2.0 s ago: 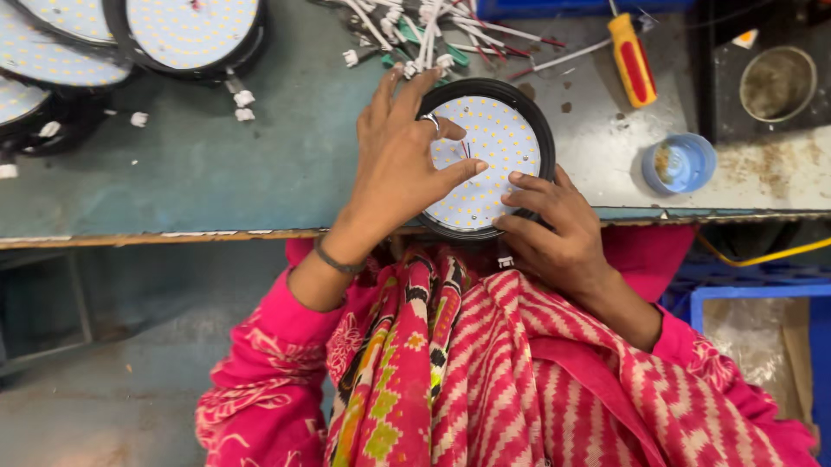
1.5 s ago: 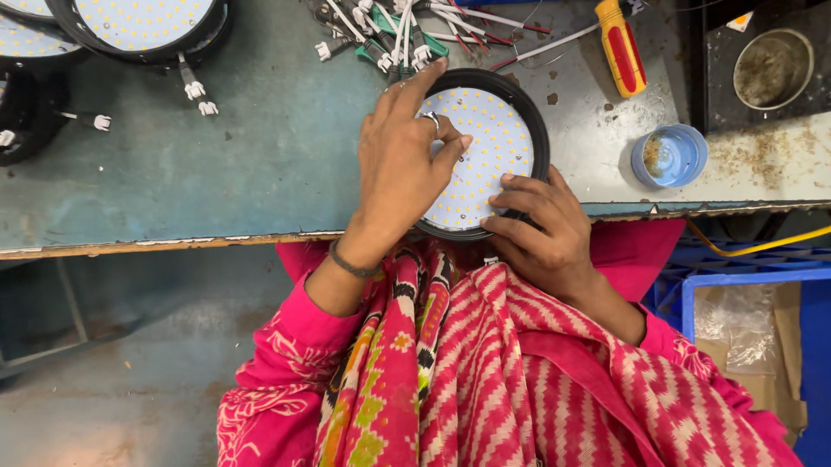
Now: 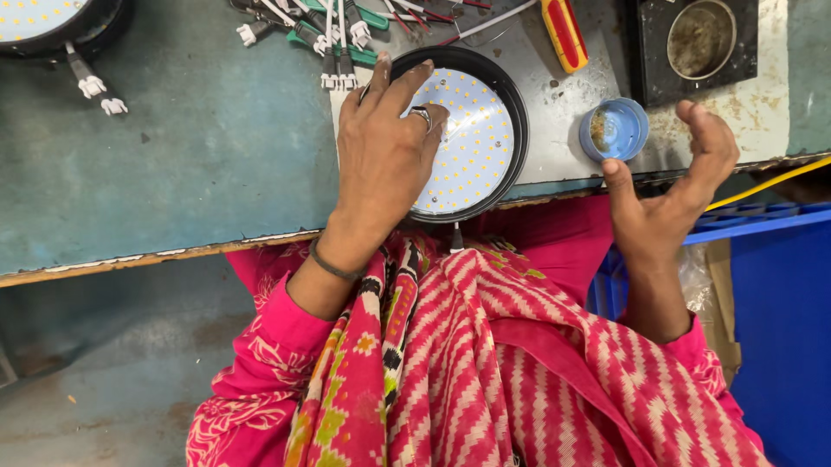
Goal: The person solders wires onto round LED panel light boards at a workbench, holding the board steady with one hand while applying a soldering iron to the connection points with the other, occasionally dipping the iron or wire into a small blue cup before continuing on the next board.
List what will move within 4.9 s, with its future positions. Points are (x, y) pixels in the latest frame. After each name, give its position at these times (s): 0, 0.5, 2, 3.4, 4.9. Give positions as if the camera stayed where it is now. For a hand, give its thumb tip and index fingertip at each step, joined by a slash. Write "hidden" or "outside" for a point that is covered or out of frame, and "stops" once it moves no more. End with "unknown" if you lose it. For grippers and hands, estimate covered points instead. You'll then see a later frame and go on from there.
round LED panel light with black housing: (444, 135) (451, 130) (470, 127) (466, 130) (460, 123)
small blue cup: (614, 131) (614, 122) (496, 122) (582, 97) (581, 123)
left hand: (441, 124)/(437, 116) (456, 136)/(442, 132) (461, 140)/(454, 139) (454, 139)/(448, 139) (439, 127)/(431, 131)
right hand: (602, 159)/(689, 115) (599, 152)/(689, 87) (507, 155)/(547, 66) (574, 141)/(709, 58) unknown

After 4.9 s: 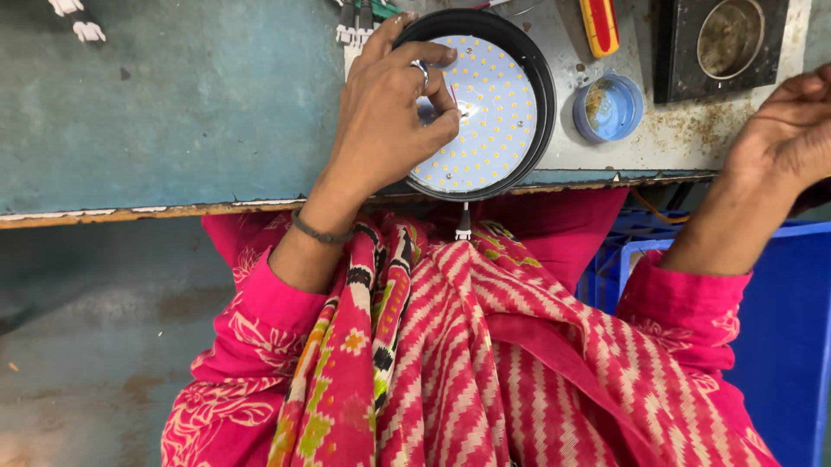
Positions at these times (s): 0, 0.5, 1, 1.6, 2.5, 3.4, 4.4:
round LED panel light with black housing: (466, 105) (462, 99) (470, 102) (480, 104) (484, 108) (485, 100) (479, 125)
yellow and blue soldering iron: hidden hidden hidden (776, 130) (726, 127) (682, 105) (648, 142)
left hand: (444, 107)/(434, 110) (441, 104)/(434, 103) (448, 108)/(442, 107) (457, 108)/(451, 106) (463, 111)/(458, 111) (465, 101)/(459, 103) (458, 126)/(452, 124)

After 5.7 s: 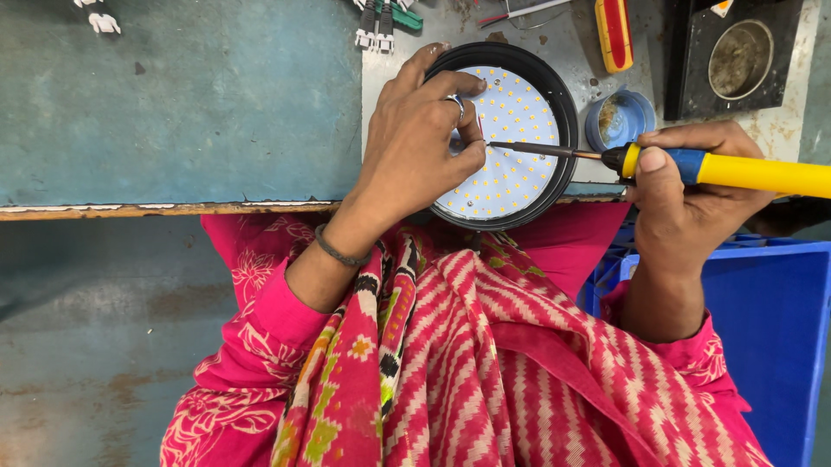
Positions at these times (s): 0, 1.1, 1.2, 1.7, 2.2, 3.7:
yellow and blue soldering iron: (652, 162) (673, 163) (684, 159) (737, 37) (720, 32) (666, 176)
right hand: (653, 142)/(661, 142) (683, 146)/(692, 151) (709, 139)/(718, 142) (750, 30)/(769, 27) (722, 23)/(729, 27) (677, 156)/(688, 161)

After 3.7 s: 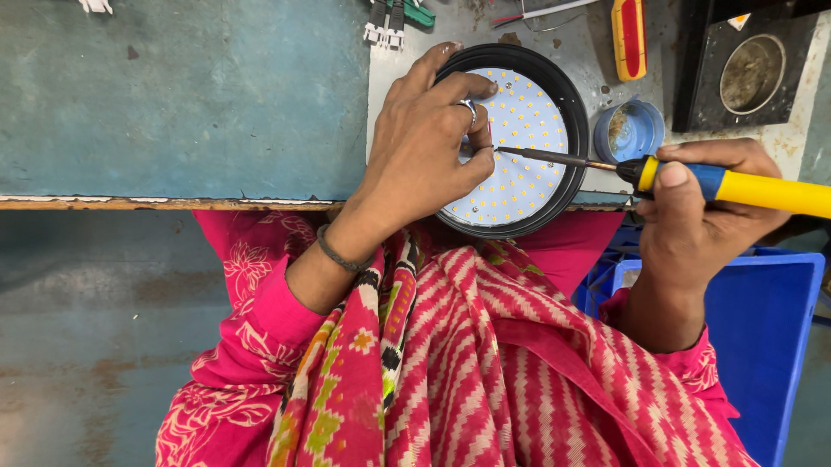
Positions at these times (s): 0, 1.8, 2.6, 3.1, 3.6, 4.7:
round LED panel light with black housing: (499, 140) hidden (417, 115) (418, 109) (475, 93) (494, 120)
small blue cup: (628, 132) (628, 132) (628, 132) (628, 132) (603, 173) (553, 158)
yellow and blue soldering iron: (665, 176) (728, 155) (705, 144) (680, 111) (686, 154) (667, 90)
right hand: (677, 157)/(687, 162) (731, 197)/(746, 145) (692, 182)/(732, 134) (581, 147)/(664, 107) (563, 177)/(668, 160) (531, 169)/(643, 116)

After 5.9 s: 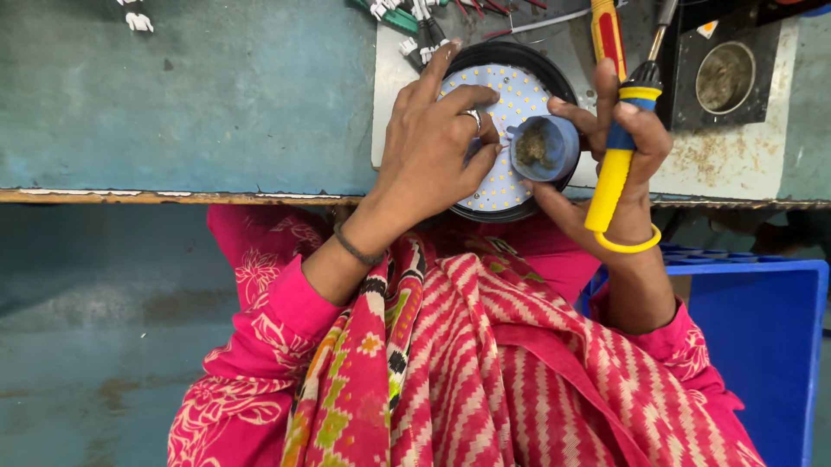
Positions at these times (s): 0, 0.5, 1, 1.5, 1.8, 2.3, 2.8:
small blue cup: (544, 148) (536, 149) (536, 153) (605, 150) (641, 148) (573, 147) (541, 160)
yellow and blue soldering iron: (634, 112) (624, 114) (622, 119) (727, 134) (754, 156) (683, 129) (627, 124)
right hand: (525, 182)/(615, 120) (519, 185)/(604, 126) (519, 190)/(602, 129) (577, 187)/(715, 149) (605, 178)/(748, 162) (552, 190)/(682, 144) (523, 192)/(608, 138)

